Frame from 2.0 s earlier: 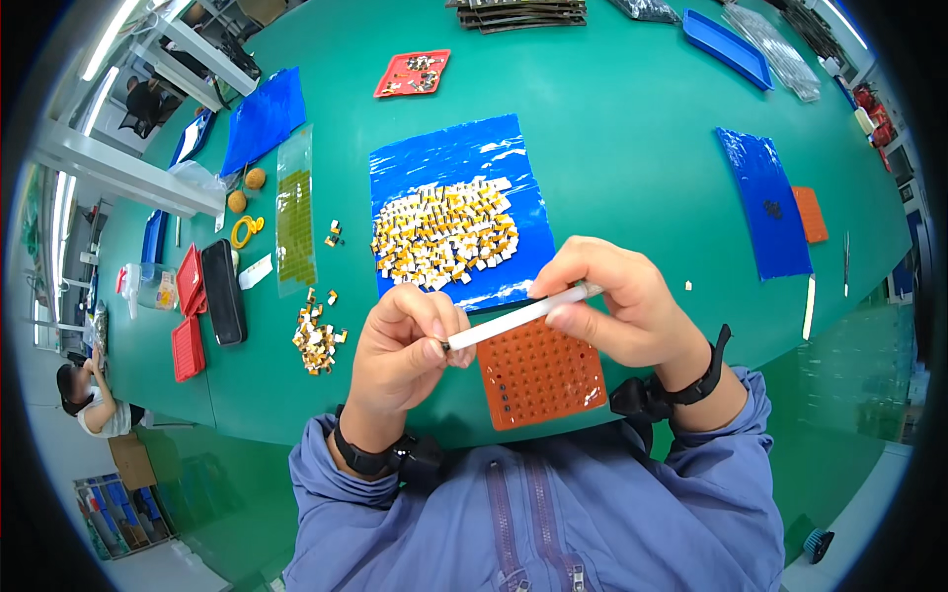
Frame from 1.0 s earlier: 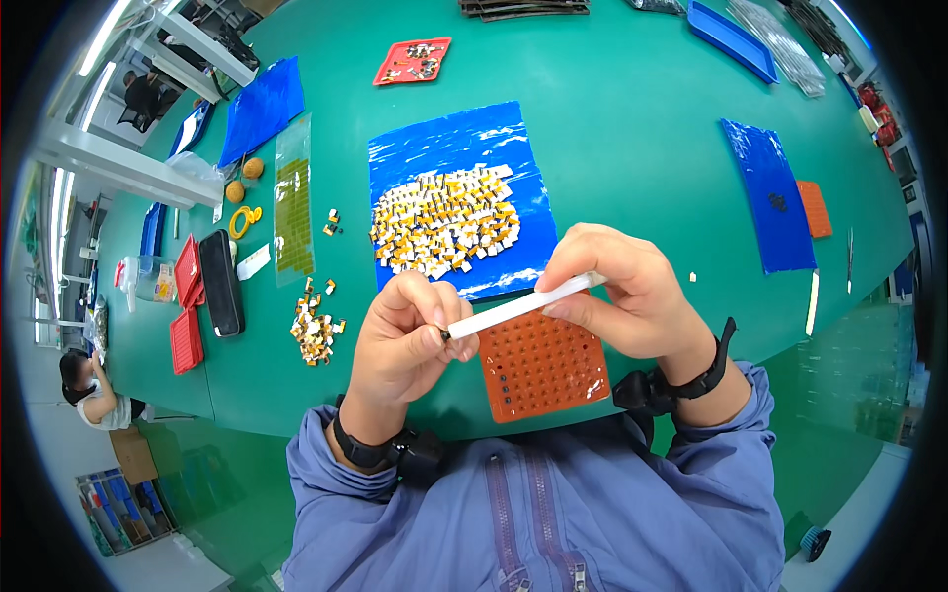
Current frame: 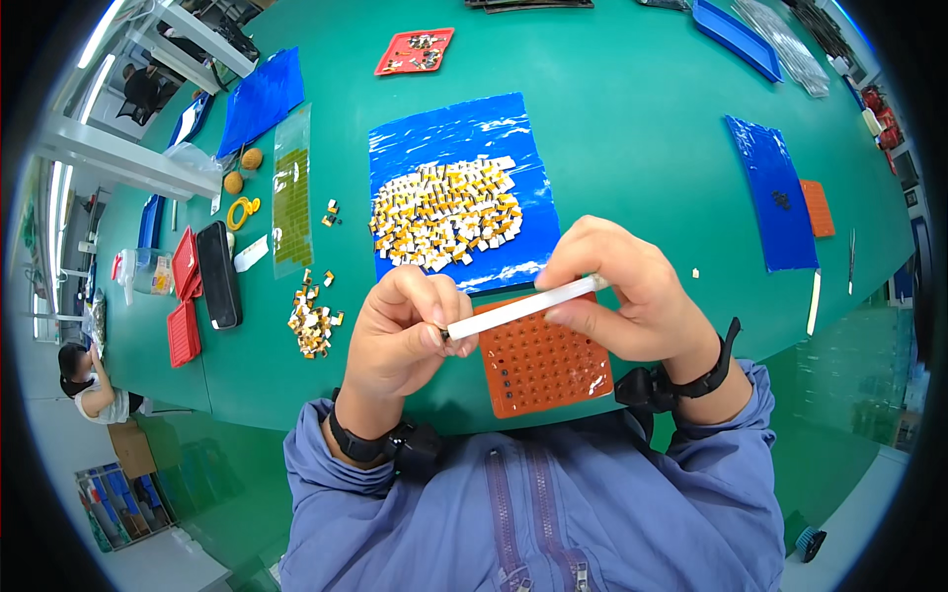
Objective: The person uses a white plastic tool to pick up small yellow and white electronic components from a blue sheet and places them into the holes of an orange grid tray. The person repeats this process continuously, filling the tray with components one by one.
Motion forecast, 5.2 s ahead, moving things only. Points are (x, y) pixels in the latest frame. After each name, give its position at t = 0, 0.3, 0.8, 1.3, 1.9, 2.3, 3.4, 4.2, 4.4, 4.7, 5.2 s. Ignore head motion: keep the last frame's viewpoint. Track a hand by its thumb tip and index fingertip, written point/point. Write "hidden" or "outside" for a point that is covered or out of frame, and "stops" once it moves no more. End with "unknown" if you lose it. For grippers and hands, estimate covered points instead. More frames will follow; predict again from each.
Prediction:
white plastic stick tool: (527, 305) (528, 311) (567, 295) (522, 362) (606, 251) (606, 205) (540, 285) (531, 296) stops
small yellow and white component: (444, 334) (449, 334) (434, 281) (446, 258) hidden hidden hidden hidden hidden hidden hidden
left hand: (431, 329)/(427, 321) (434, 329)/(434, 323) (423, 278)/(419, 276) (434, 264)/(436, 257) (325, 275)/(324, 270) (419, 279)/(413, 264) (427, 316)/(427, 303) (436, 328)/(430, 321) stops
right hand: (552, 306)/(553, 288) (555, 305)/(556, 299) (569, 317)/(575, 299) (499, 386)/(517, 364) (606, 236)/(606, 225) (618, 172)/(610, 172) (568, 294)/(562, 269) (555, 285)/(553, 272) (559, 296)/(558, 282) stops

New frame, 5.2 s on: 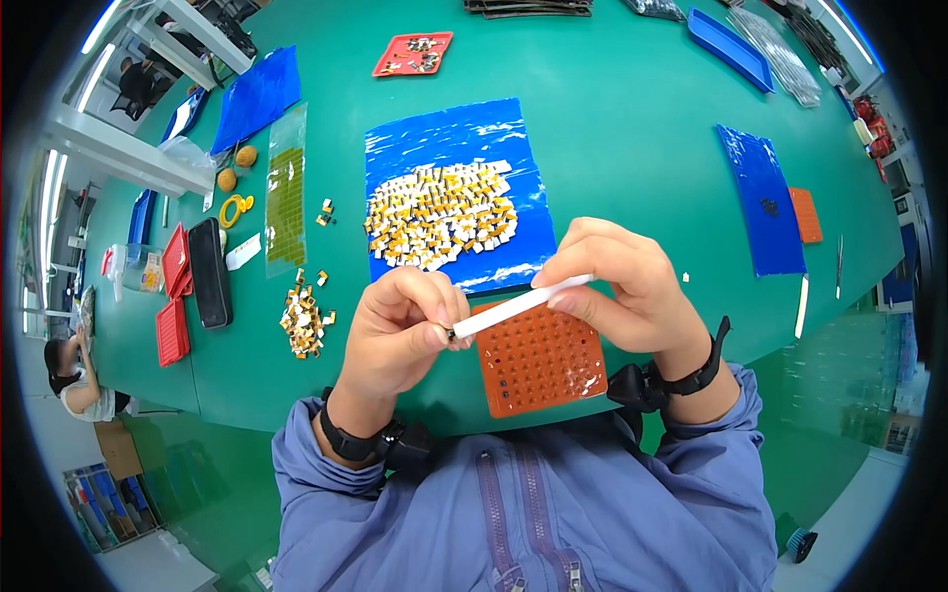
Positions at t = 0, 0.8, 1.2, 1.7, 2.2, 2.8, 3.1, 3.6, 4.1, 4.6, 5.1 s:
white plastic stick tool: (526, 300) (563, 291) (526, 366) (573, 296) (586, 266) (534, 296) (533, 297) (531, 310) (525, 321) stops
small yellow and white component: (450, 334) (408, 286) hidden hidden hidden hidden hidden hidden hidden hidden hidden
small yellow and white component: hidden hidden hidden hidden (428, 255) (442, 328) (442, 334) (448, 348) (448, 358) stops
left hand: (440, 332)/(436, 323) (400, 287)/(392, 282) (296, 317)/(289, 309) (427, 267)/(418, 253) (428, 266)/(414, 260) (426, 321)/(425, 310) (425, 332)/(420, 320) (437, 349)/(430, 333) (441, 361)/(426, 345) stops
right hand: (552, 293)/(550, 284) (566, 306)/(569, 293) (502, 391)/(521, 375) (561, 304)/(573, 294) (583, 276)/(588, 257) (560, 300)/(549, 280) (557, 302)/(549, 280) (556, 305)/(549, 292) (550, 314)/(549, 301) stops

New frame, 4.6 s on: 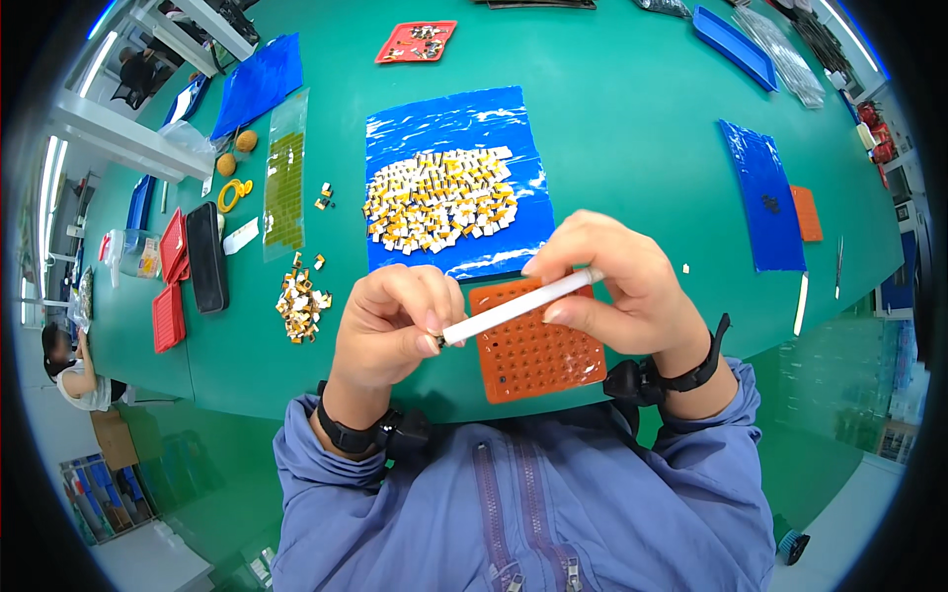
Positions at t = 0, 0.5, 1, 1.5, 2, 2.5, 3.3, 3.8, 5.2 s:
white plastic stick tool: (523, 303) (523, 302) (527, 307) (567, 346) (525, 390) (612, 264) (614, 239) (566, 252) (529, 290)
small yellow and white component: (440, 340) (440, 338) (445, 334) (441, 271) (462, 265) hidden hidden hidden hidden
small yellow and white component: hidden hidden hidden hidden hidden hidden (428, 238) (429, 269) (441, 324)
left hand: (436, 343)/(423, 330) (435, 341)/(423, 328) (442, 337)/(428, 325) (432, 272)/(421, 269) (454, 265)/(452, 257) (302, 289)/(297, 280) (432, 248)/(418, 238) (427, 269)/(415, 266) (428, 318)/(424, 311)
right hand: (547, 298)/(547, 285) (550, 294)/(551, 280) (555, 302)/(552, 294) (543, 368)/(557, 340) (499, 410)/(513, 381) (606, 260)/(617, 252) (612, 230)/(614, 218) (585, 261)/(585, 241) (555, 291)/(550, 270)

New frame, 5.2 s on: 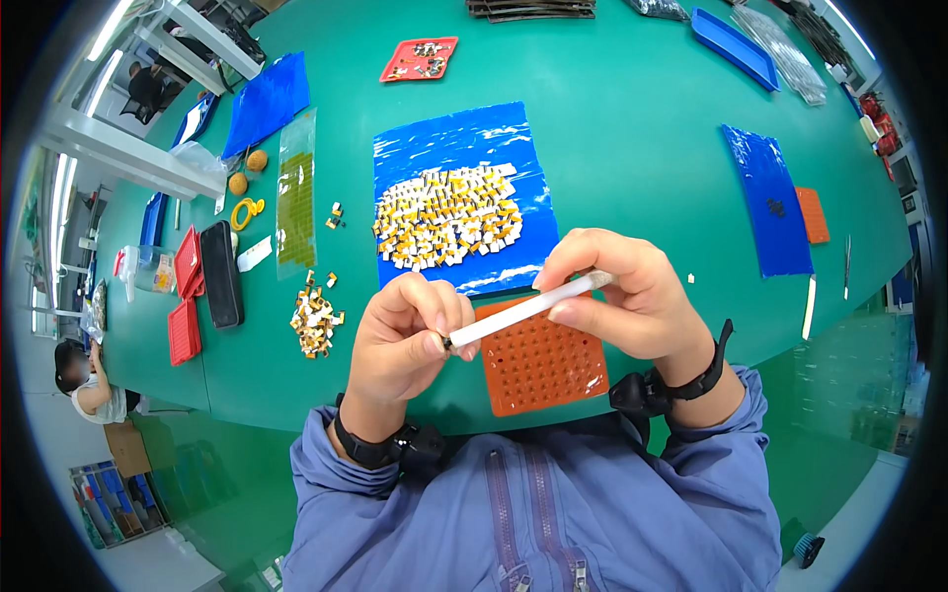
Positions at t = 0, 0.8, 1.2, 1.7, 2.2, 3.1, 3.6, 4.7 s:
white plastic stick tool: (530, 308) (525, 317) (524, 316) (534, 300) (532, 270) (530, 277) (550, 266) (683, 194)
orange grid tray: (542, 357) (542, 357) (542, 357) (542, 357) (541, 354) (542, 346) (554, 345) (670, 281)
small yellow and white component: (446, 342) (443, 351) (446, 347) (442, 306) (440, 267) (473, 282) (469, 277) hidden
left hand: (434, 336)/(430, 329) (433, 348)/(427, 336) (433, 344)/(429, 332) (432, 304)/(427, 301) (427, 271)/(425, 266) (465, 286)/(465, 279) (463, 283)/(461, 272) (452, 287)/(451, 277)
right hand: (555, 308)/(550, 289) (551, 311)/(553, 300) (552, 308)/(552, 299) (555, 308)/(553, 287) (534, 389)/(523, 319) (544, 416)/(514, 320) (554, 422)/(531, 305) (703, 348)/(677, 187)

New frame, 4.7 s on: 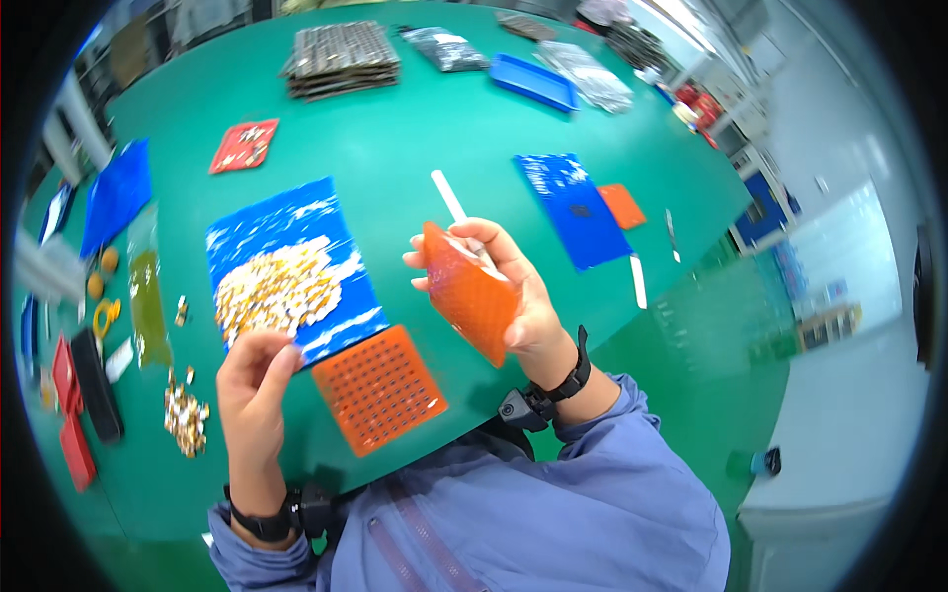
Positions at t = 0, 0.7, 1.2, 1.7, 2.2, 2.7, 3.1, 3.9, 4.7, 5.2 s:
white plastic stick tool: (462, 222) (655, 177) (652, 169) (512, 266) (444, 303) (444, 315) (420, 323) (373, 347) (376, 355) (379, 360)
orange grid tray: (471, 296) (629, 201) (622, 207) stops
small yellow and white component: hidden hidden hidden hidden hidden (281, 336) (290, 345) (304, 395) (317, 400) (319, 406)
left hand: (292, 353)/(289, 344) (261, 341)/(262, 338) (253, 336)/(254, 334) (176, 408)/(173, 406) (280, 340)/(269, 328) (278, 341)/(268, 336) (283, 350)/(282, 343) (292, 395)/(284, 386) (308, 400)/(300, 392) (313, 405)/(304, 398)
right hand: (513, 338)/(460, 219) (616, 197)/(643, 181) (619, 181)/(639, 170) (520, 261)/(514, 250) (417, 297)/(445, 297) (416, 314)/(452, 312) (392, 339)/(429, 332) (398, 345)/(389, 325) (396, 345)/(391, 337) (398, 349)/(395, 340)

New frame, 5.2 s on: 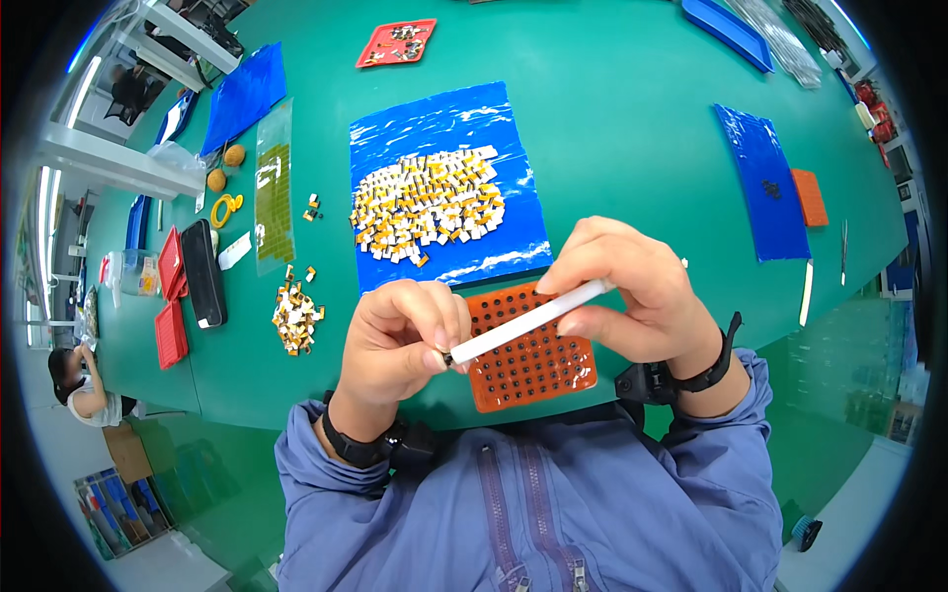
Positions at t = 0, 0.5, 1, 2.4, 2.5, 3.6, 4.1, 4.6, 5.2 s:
white plastic stick tool: (535, 317) (531, 322) (617, 275) (561, 268) (556, 270) (544, 289) (543, 299) (539, 309) (537, 313)
small yellow and white component: (447, 358) (449, 355) (396, 284) hidden hidden hidden hidden hidden hidden
small yellow and white component: hidden hidden hidden (444, 299) (441, 301) (457, 329) (457, 339) (455, 343) (450, 344)
left hand: (441, 358)/(431, 344) (445, 355)/(435, 343) (386, 281)/(374, 272) (425, 301)/(434, 290) (423, 304)/(437, 294) (444, 327)/(434, 317) (445, 339)/(438, 326) (447, 346)/(439, 332) (441, 345)/(436, 334)
right hand: (560, 310)/(560, 297) (557, 314)/(559, 305) (583, 286)/(613, 284) (590, 274)/(582, 251) (587, 277)/(579, 253) (567, 276)/(568, 265) (566, 298)/(568, 278) (574, 298)/(570, 283) (564, 306)/(564, 292)

